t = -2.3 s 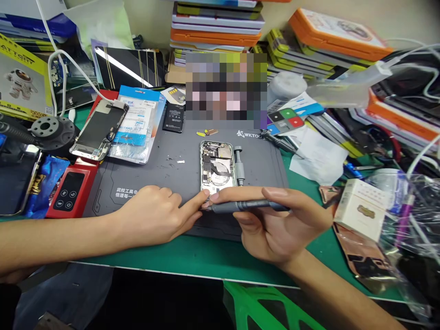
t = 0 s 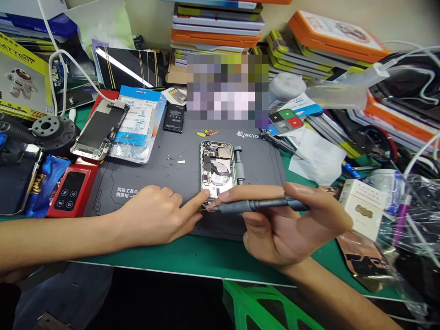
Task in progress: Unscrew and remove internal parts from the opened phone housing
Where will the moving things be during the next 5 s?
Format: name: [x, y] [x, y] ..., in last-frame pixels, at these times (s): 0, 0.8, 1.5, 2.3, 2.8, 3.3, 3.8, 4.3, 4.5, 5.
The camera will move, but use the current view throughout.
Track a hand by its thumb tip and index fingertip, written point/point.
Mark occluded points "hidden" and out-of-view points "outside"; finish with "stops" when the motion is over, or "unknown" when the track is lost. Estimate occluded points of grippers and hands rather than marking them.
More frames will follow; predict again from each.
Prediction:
right hand: [242, 212]/[286, 191] [235, 192]/[272, 166] [232, 192]/[268, 173] [223, 194]/[262, 173] [239, 195]/[291, 169] [227, 212]/[269, 179] [228, 209]/[269, 177] [228, 208]/[271, 176] [229, 209]/[270, 176] [234, 208]/[268, 174]

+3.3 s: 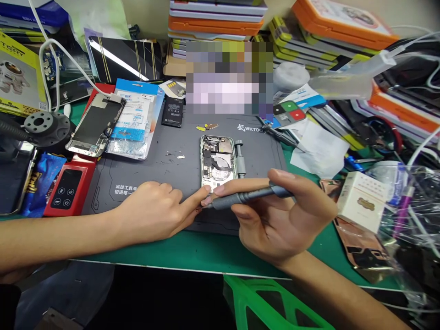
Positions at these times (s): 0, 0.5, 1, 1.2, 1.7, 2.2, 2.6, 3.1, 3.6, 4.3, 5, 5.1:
grey ringed precision screwdriver: [246, 196] [247, 192] [248, 192] [247, 193] [247, 192] [266, 182] [271, 144] [248, 153] stops
slim grey precision screwdriver: [280, 136] [280, 136] [280, 136] [280, 136] [280, 136] [280, 136] [280, 136] [280, 136] [391, 117] hidden hidden [264, 200]
left hand: [197, 211]/[202, 188] [196, 211]/[201, 188] [197, 211]/[201, 188] [197, 210]/[200, 189] [199, 214]/[201, 190] [196, 211]/[204, 187] [193, 210]/[204, 186] [192, 208]/[204, 185] [189, 206]/[201, 185] [191, 209]/[202, 186] [194, 210]/[202, 187] [196, 211]/[201, 187]
right hand: [228, 207]/[273, 172] [229, 204]/[274, 170] [229, 203]/[275, 169] [230, 204]/[274, 168] [235, 203]/[272, 167] [262, 190]/[310, 145] [261, 152]/[259, 136] [397, 125]/[366, 121] [303, 137]/[291, 126] [258, 177]/[293, 131] [232, 197]/[269, 165] [230, 197]/[264, 163]

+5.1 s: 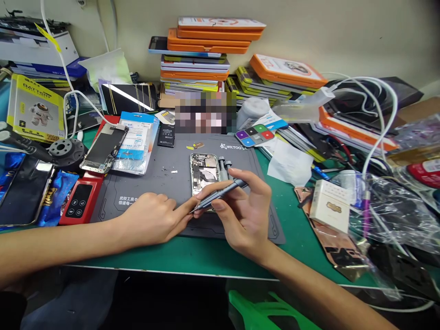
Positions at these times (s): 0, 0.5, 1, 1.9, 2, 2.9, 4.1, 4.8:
slim grey precision screwdriver: [217, 194] [216, 195] [218, 191] [229, 187] [236, 183] [220, 186] [218, 190] [218, 192]
right hand: [214, 202]/[230, 175] [213, 203]/[227, 175] [221, 197]/[235, 167] [231, 193]/[250, 161] [229, 191]/[255, 161] [218, 195]/[230, 169] [228, 193]/[229, 176] [229, 194]/[227, 178]

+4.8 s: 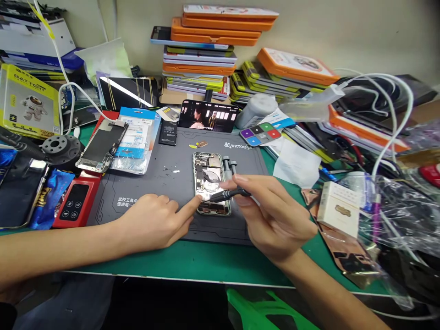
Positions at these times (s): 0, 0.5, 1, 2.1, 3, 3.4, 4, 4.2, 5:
grey precision screwdriver with wide cap: [228, 170] [228, 170] [228, 170] [239, 171] [271, 169] [171, 193] [217, 181] [233, 179] [219, 186]
slim grey precision screwdriver: [225, 195] [265, 177] [264, 164] [259, 175] stops
left hand: [188, 219]/[198, 197] [189, 217]/[199, 196] [189, 217]/[199, 197] [187, 218]/[198, 197] [187, 219]/[197, 198] [187, 220]/[181, 213] [186, 218]/[196, 197] [189, 218]/[198, 196] [191, 218]/[195, 199]
right hand: [235, 197]/[237, 181] [264, 178]/[282, 147] [252, 163]/[248, 149] [237, 172]/[239, 152] [258, 173]/[268, 159] [196, 205]/[182, 208] [227, 183]/[232, 164] [244, 170]/[248, 149] [210, 187]/[220, 160]

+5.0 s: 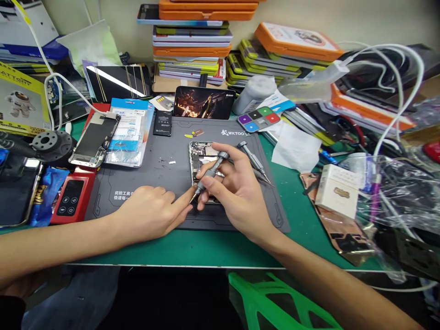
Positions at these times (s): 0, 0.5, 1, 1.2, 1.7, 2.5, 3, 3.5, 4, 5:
grey precision screwdriver with wide cap: [210, 174] [210, 173] [210, 174] [210, 174] [210, 174] [209, 174] [210, 174] [213, 172] [244, 165] [218, 163]
right hand: [203, 177]/[213, 148] [206, 174]/[212, 147] [207, 174]/[213, 146] [206, 174]/[213, 146] [207, 175]/[211, 147] [206, 174]/[212, 148] [205, 175]/[212, 147] [208, 172]/[216, 145] [220, 171]/[265, 141] [205, 175]/[221, 142]

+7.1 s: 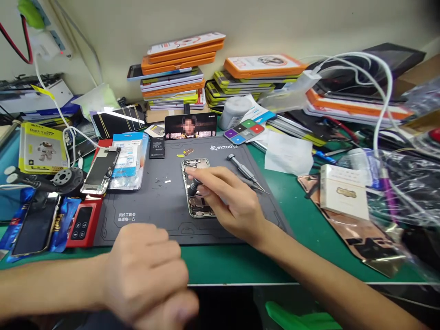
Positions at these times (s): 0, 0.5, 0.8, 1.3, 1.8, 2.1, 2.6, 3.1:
grey precision screwdriver with wide cap: [195, 186] [193, 188] [194, 191] [193, 195] [211, 184] [241, 161] [242, 161] [249, 165]
right hand: [203, 188]/[185, 171] [199, 193]/[185, 173] [201, 194]/[185, 174] [196, 194]/[183, 174] [210, 192]/[211, 167] [248, 152]/[247, 126] [247, 157]/[246, 132] [253, 158]/[253, 131]

